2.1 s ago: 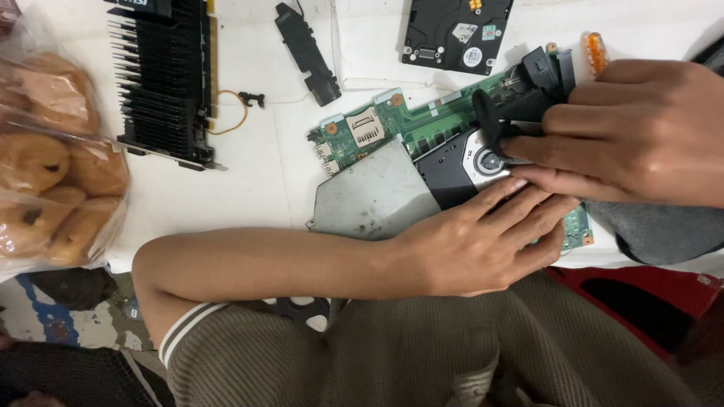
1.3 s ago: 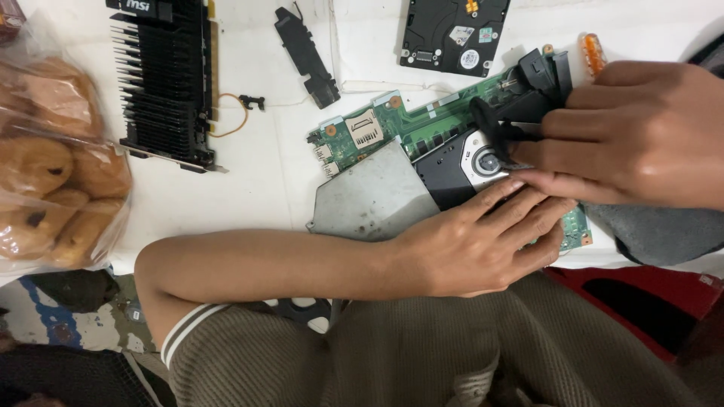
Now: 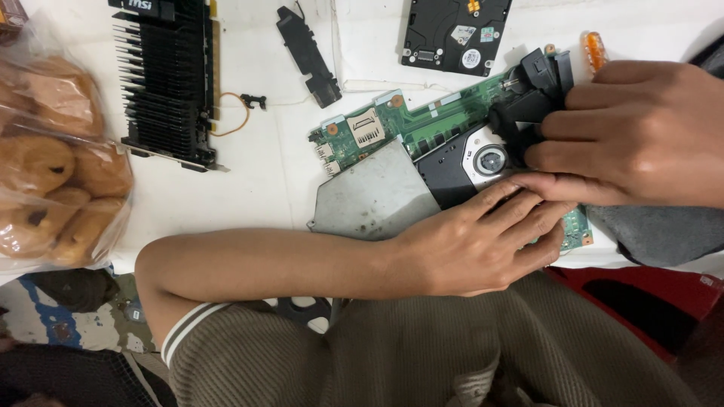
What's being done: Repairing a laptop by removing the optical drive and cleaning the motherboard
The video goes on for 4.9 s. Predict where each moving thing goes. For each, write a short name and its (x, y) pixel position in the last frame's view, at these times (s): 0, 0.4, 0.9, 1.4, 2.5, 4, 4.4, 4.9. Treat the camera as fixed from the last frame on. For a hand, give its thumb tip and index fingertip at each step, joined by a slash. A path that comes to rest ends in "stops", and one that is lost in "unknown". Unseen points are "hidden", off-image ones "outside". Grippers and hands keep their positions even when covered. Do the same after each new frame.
right hand: (522, 187)/(549, 156) (526, 188)/(522, 147) (522, 187)/(538, 154) (522, 188)/(542, 156) (523, 188)/(525, 153) (519, 187)/(562, 157) stops

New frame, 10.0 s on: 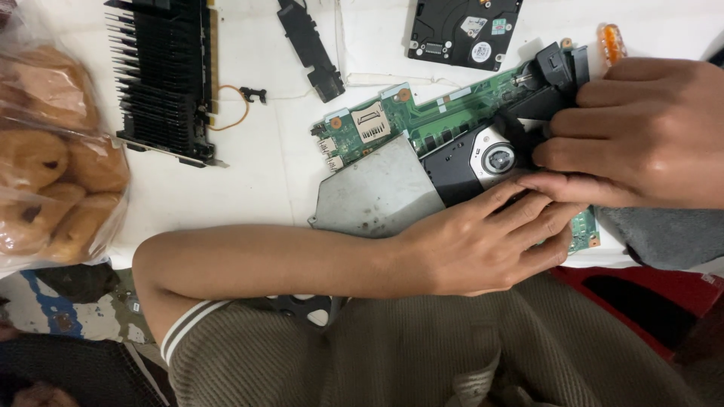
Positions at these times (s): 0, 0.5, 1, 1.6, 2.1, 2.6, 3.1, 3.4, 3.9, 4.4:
right hand: (526, 189)/(556, 159) (529, 188)/(540, 155) (527, 188)/(541, 152) (528, 187)/(544, 152) (528, 188)/(547, 156) (526, 187)/(548, 158) (527, 187)/(543, 154) (527, 189)/(546, 155) (524, 185)/(533, 151) (529, 185)/(531, 150)

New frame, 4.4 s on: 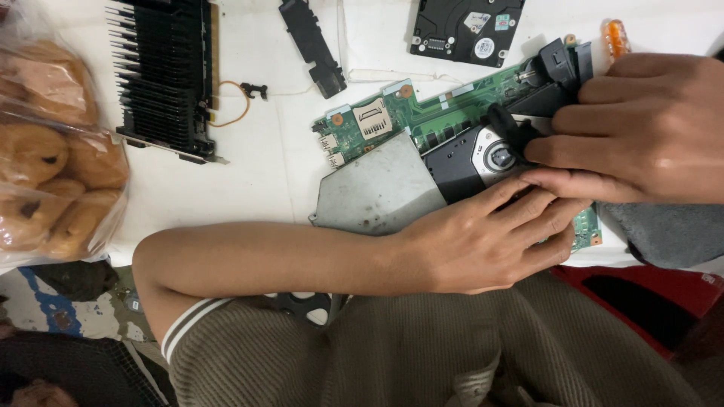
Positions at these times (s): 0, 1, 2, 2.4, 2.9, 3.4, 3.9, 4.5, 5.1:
right hand: (531, 181)/(533, 147) (529, 182)/(551, 153) (526, 181)/(548, 150) (527, 177)/(545, 149) stops

